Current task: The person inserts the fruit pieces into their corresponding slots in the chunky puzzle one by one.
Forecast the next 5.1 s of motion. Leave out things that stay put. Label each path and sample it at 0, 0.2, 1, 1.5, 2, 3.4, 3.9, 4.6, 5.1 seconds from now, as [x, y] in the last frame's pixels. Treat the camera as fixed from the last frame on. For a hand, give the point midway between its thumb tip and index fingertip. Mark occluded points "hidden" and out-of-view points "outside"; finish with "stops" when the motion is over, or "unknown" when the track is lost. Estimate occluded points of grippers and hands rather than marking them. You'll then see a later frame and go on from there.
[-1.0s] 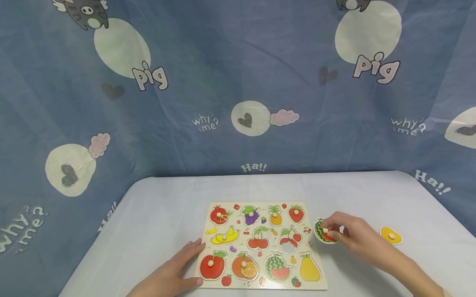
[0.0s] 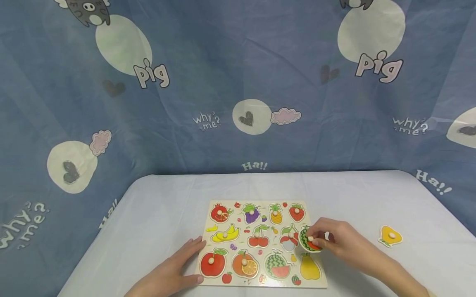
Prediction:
watermelon puzzle piece: [310, 239] [306, 243] [291, 247] [284, 256] [279, 262] [276, 266] stops
right hand: [303, 241] [298, 244] [283, 248] [276, 257] [271, 262] [267, 266] [277, 259] [300, 252] [315, 250]

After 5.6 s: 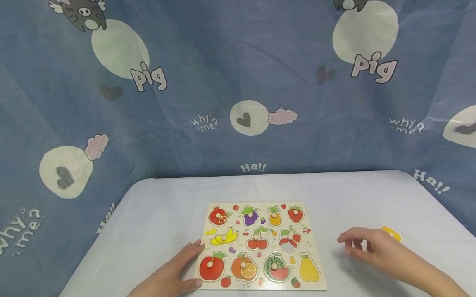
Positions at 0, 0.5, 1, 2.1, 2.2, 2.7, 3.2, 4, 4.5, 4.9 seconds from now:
yellow pear puzzle piece: [391, 233] [391, 233] [391, 233] [389, 236] [388, 236] [388, 236] [388, 236] [389, 241] [387, 242] [383, 245]
right hand: [332, 247] [347, 240] [361, 233] [380, 233] [380, 233] [379, 236] [381, 237] [382, 241] [380, 242] [377, 246]

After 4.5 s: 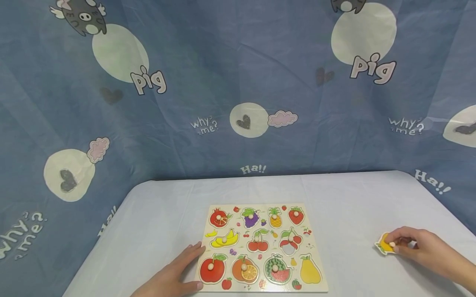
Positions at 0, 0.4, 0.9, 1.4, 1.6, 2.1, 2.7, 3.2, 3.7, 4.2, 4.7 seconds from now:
yellow pear puzzle piece: [388, 243] [384, 246] [379, 250] [373, 252] [370, 252] [362, 253] [351, 253] [341, 255] [334, 255] [325, 257] [316, 261]
right hand: [381, 243] [378, 247] [373, 251] [366, 254] [364, 255] [354, 255] [341, 256] [331, 257] [324, 257] [315, 259] [308, 263]

